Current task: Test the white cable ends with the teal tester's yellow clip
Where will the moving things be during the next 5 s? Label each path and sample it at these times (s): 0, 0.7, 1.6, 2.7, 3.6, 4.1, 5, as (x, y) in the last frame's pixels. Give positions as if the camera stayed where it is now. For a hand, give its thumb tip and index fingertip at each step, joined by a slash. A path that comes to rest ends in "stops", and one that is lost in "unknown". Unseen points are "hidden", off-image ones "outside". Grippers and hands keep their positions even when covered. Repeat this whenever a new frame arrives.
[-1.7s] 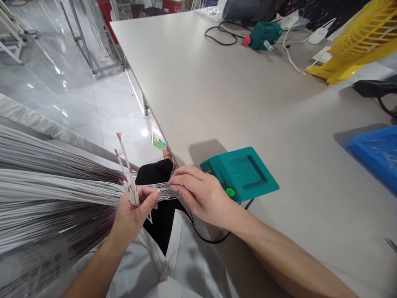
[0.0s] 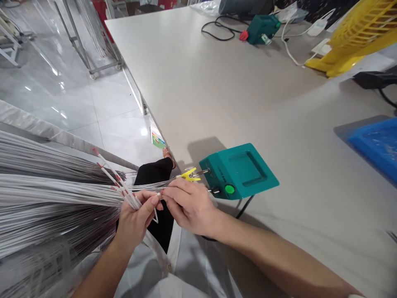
left hand: (157, 196)/(158, 201) (166, 210)/(163, 221) (156, 190)/(156, 196) (160, 197)/(161, 203) (163, 196)/(164, 198) (155, 192)/(157, 195) (162, 197)/(165, 197)
right hand: (168, 198)/(162, 199) (176, 206)/(177, 210) (170, 198)/(165, 196) (161, 195)/(160, 198) (172, 193)/(167, 195) (168, 186)/(170, 190) (164, 191)/(165, 194)

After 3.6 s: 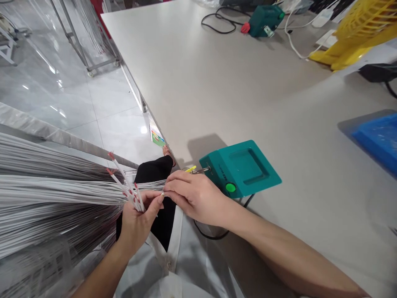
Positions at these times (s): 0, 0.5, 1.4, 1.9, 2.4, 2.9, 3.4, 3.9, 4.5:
left hand: (162, 196)/(164, 197) (154, 192)/(156, 194) (161, 196)/(164, 196) (159, 198)/(160, 196) (155, 194)/(156, 192) (158, 199)/(161, 206) (155, 193)/(158, 197) (157, 196)/(159, 197) (159, 197)/(159, 198)
right hand: (171, 192)/(166, 195) (167, 185)/(169, 189) (163, 190)/(164, 193) (164, 193)/(165, 196) (169, 187)/(167, 185) (159, 199)/(156, 203) (163, 189)/(158, 196) (168, 195)/(167, 202) (163, 200)/(159, 197)

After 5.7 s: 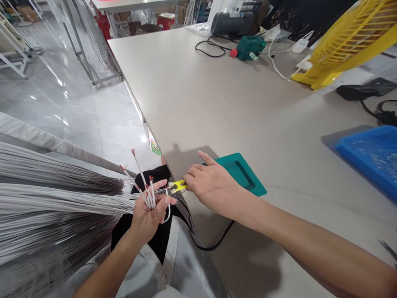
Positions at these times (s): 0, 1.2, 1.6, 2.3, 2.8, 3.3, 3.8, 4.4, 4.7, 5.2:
bundle of white cables with red-tipped ends: (129, 203) (121, 205) (110, 211) (116, 209) (115, 205) (112, 204) (117, 206) (116, 205) (118, 205) (119, 202)
left hand: (170, 194)/(164, 182) (158, 195)/(154, 192) (152, 205)/(156, 213) (163, 209)/(166, 199) (144, 193)/(155, 197) (151, 197)/(154, 196) (157, 200)/(158, 202) (153, 201)/(154, 212) (154, 203)/(158, 212) (154, 209)/(158, 215)
right hand: (193, 180)/(191, 185) (177, 199)/(170, 184) (152, 205)/(146, 205) (154, 213)/(147, 213) (156, 200)/(159, 212) (158, 203)/(153, 199) (162, 197)/(156, 200) (165, 191)/(156, 189) (164, 200)/(155, 201) (172, 192)/(165, 193)

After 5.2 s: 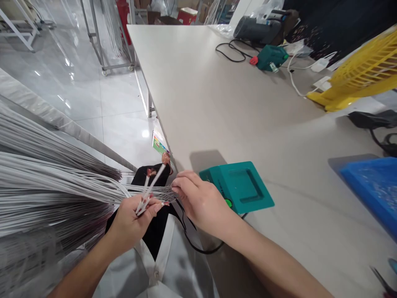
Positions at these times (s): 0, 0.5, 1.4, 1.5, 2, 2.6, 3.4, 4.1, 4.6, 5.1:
bundle of white cables with red-tipped ends: (124, 192) (125, 192) (122, 192) (122, 192) (121, 190) (121, 191) (118, 191) (124, 190) (133, 193) (139, 193)
yellow test clip: (193, 183) (193, 183) (193, 183) (193, 183) (193, 183) (193, 183) (193, 183) (191, 182) (184, 184) (183, 185)
left hand: (159, 204)/(161, 210) (157, 205)/(157, 216) (155, 198)/(154, 205) (154, 195)/(152, 202) (159, 197)/(157, 197) (154, 197)/(155, 203) (151, 194)/(153, 197) (162, 197)/(158, 185) (172, 189)/(168, 175) (183, 192)/(174, 177)
right hand: (180, 190)/(172, 190) (167, 204)/(160, 208) (164, 199)/(159, 198) (163, 202)/(158, 200) (161, 196)/(158, 193) (160, 199)/(155, 192) (170, 196)/(163, 196) (184, 199)/(182, 201) (198, 183)/(191, 182) (203, 184)/(197, 188)

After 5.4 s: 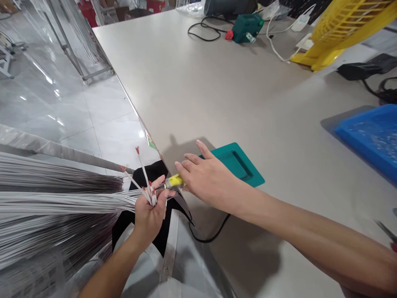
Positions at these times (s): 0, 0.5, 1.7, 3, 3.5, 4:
bundle of white cables with red-tipped ends: (130, 200) (122, 202) (125, 203) (128, 198) (111, 206) (114, 208)
yellow test clip: (175, 180) (173, 180) (174, 180) (174, 180) (182, 176) (182, 176)
left hand: (169, 189)/(163, 175) (157, 191)/(153, 177) (162, 194)/(162, 181) (164, 189)/(156, 174) (148, 196)/(149, 201) (152, 204)/(152, 206)
right hand: (185, 176)/(178, 167) (176, 192)/(170, 169) (185, 180)/(181, 174) (180, 188)/(180, 169) (157, 203)/(147, 197) (156, 197)/(153, 197)

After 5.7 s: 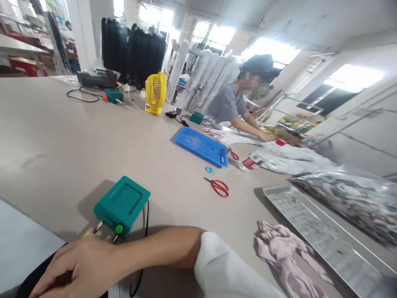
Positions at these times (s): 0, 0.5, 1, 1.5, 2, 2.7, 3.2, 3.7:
yellow test clip: (83, 246) (83, 246) (69, 259) (63, 261) (56, 264) (56, 264) (56, 264) hidden

